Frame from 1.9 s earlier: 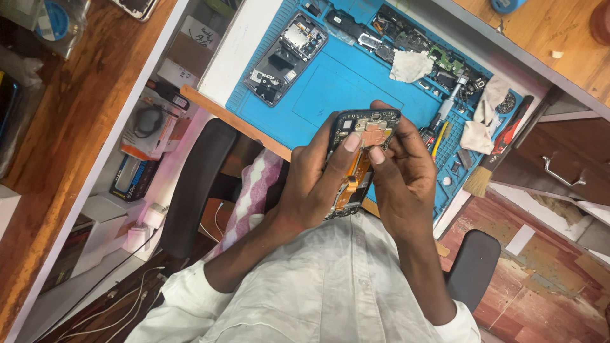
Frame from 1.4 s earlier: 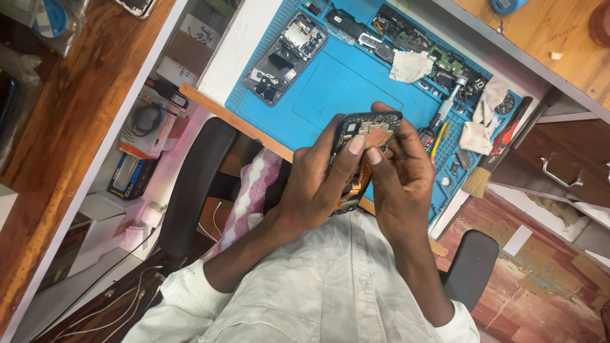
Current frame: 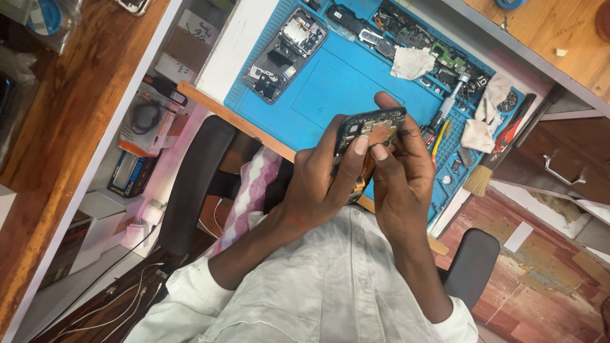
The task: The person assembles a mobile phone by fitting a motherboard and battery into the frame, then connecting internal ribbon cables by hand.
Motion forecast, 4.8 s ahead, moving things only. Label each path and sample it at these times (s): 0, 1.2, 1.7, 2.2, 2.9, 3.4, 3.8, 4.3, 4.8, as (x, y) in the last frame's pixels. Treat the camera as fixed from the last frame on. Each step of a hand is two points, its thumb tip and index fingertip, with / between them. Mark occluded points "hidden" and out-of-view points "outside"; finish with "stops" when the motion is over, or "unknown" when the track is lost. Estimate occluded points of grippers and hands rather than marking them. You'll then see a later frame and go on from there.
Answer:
open phone frame with orange ribbon cables: (365, 152) (367, 170) (351, 162) (357, 162) (343, 155) (349, 162) (351, 162) stops
left hand: (359, 142)/(360, 129) (356, 177)/(361, 150) (337, 154)/(344, 140) (344, 155)/(348, 137) (329, 112)/(352, 104) (340, 121)/(363, 116) (343, 117)/(365, 111) (348, 120)/(368, 108) (350, 122)/(369, 112)
right hand: (375, 147)/(387, 102) (377, 175)/(404, 123) (365, 162)/(388, 112) (370, 157)/(386, 113) (342, 185)/(378, 108) (360, 147)/(365, 116) (360, 155)/(376, 107) (341, 164)/(389, 85) (349, 150)/(384, 82)

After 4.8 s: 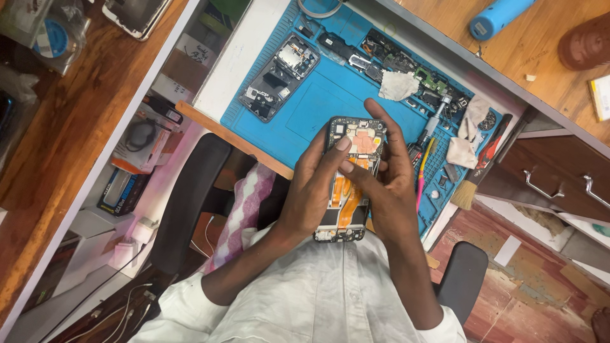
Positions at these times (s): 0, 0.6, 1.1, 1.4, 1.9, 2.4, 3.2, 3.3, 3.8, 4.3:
left hand: (342, 143)/(360, 133) (340, 143)/(358, 129) (335, 141)/(359, 130) (338, 144)/(361, 127) (330, 145)/(359, 126) (317, 143)/(358, 124) (332, 141)/(358, 137) (330, 140)/(356, 136) (351, 153)/(362, 138) (351, 150)/(361, 138)
right hand: (342, 168)/(373, 105) (340, 158)/(377, 103) (348, 154)/(377, 102) (351, 151)/(385, 102) (354, 155)/(384, 104) (348, 156)/(387, 103) (348, 158)/(373, 114) (345, 157)/(373, 114) (391, 136)/(379, 114) (381, 133)/(370, 119)

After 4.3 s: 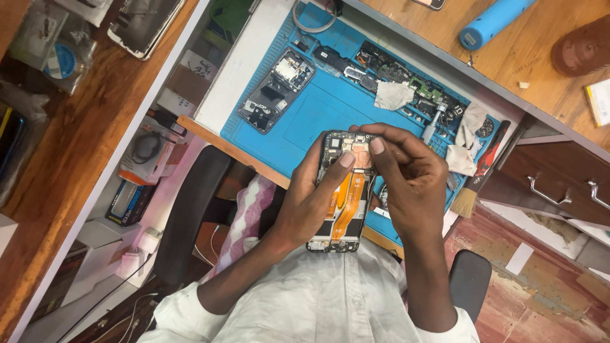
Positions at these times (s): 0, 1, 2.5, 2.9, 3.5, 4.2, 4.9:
open phone frame with orange ribbon cables: (343, 191) (346, 188) (345, 189) (346, 189) (351, 189) (320, 172) (350, 184)
left hand: (347, 157)/(357, 145) (347, 151)/(349, 128) (348, 155)/(347, 138) (342, 153)/(352, 135) (348, 154)/(354, 142) (308, 130)/(323, 126) (369, 150)/(359, 133)
right hand: (375, 140)/(365, 127) (359, 176)/(375, 114) (373, 156)/(362, 141) (375, 156)/(364, 144) (382, 149)/(368, 149) (410, 165)/(437, 147) (410, 156)/(431, 143)

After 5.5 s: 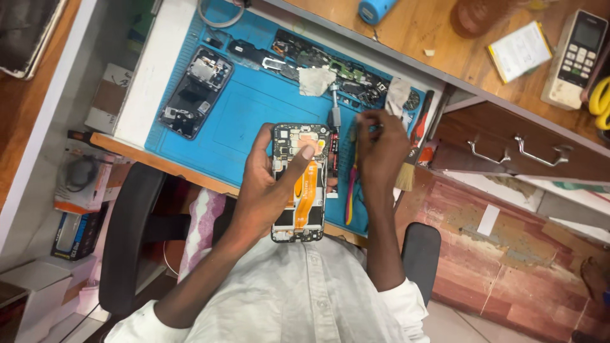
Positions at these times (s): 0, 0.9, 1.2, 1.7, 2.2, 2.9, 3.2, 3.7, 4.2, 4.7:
open phone frame with orange ribbon cables: (299, 182) (280, 175) (280, 175) (292, 182) (305, 196) (275, 177) (277, 178) (281, 183) (284, 186) (281, 179)
long crumpled white cloth: (397, 99) (397, 99) (397, 99) (408, 123) (407, 108) (413, 103) stops
left hand: (311, 149)/(303, 136) (289, 142)/(280, 130) (291, 142)/(283, 133) (306, 150)/(298, 131) (317, 168)/(311, 154) (278, 145)/(271, 133) (283, 144)/(276, 135) (284, 149)/(276, 138) (282, 153)/(281, 136) (244, 137)/(273, 125)
right hand: (356, 119)/(363, 114) (400, 106)/(406, 91) (419, 131)/(435, 105) (418, 120)/(424, 111) (395, 117)/(407, 96) (483, 136)/(485, 131) (480, 187)/(489, 178) (585, 160)/(604, 143) unknown

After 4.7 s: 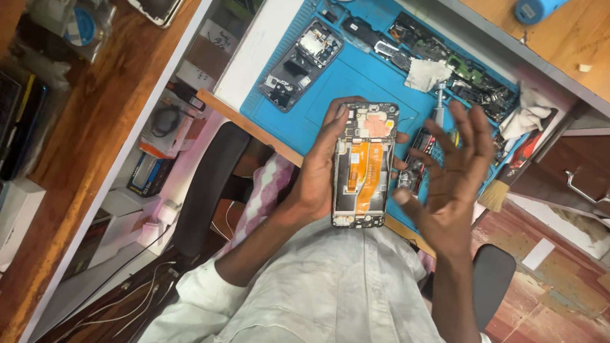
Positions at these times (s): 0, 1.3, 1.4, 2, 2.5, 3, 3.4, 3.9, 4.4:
open phone frame with orange ribbon cables: (365, 165) (372, 171) (373, 173) (369, 172) (370, 169) (367, 167) (366, 169) (364, 171) (320, 158)
left hand: (339, 112)/(370, 105) (367, 123)/(390, 107) (370, 124)/(391, 105) (378, 128)/(392, 110) (375, 121)/(390, 108) (373, 121)/(387, 106) (374, 123)/(386, 110) (370, 123)/(381, 112) (312, 109)/(322, 102)
right hand: (393, 182)/(478, 119) (398, 139)/(397, 118) (395, 139)/(394, 123) (398, 135)/(393, 123) (359, 183)/(394, 116) (357, 163)/(388, 113) (359, 158)/(388, 116) (359, 155)/(380, 122) (477, 100)/(479, 86)

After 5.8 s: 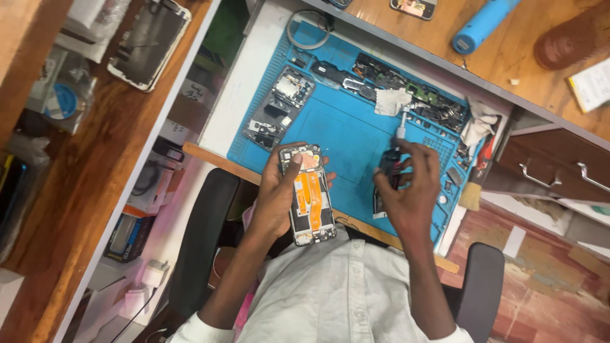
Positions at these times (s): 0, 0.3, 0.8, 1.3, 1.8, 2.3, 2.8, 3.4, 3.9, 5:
open phone frame with orange ribbon cables: (308, 194) (311, 194) (319, 194) (321, 191) (312, 191) (339, 184) (348, 179) (354, 175) (353, 175) (354, 201)
white phone battery with yellow edges: (591, 87) (591, 87) (591, 87) (591, 87) (591, 87) (586, 82) (499, 128) (364, 199) (357, 192) (355, 219)
left hand: (297, 154)/(305, 148) (300, 152)/(309, 145) (309, 151)/(318, 143) (310, 150)/(318, 139) (297, 153)/(306, 144) (328, 145)/(339, 135) (339, 136)/(352, 124) (344, 136)/(356, 121) (339, 135)/(353, 120) (377, 196)/(378, 140)
right hand: (380, 171)/(395, 140) (378, 163)/(398, 131) (376, 162)/(393, 134) (376, 168)/(400, 136) (561, 163)/(544, 145) (575, 84)/(575, 88) unknown

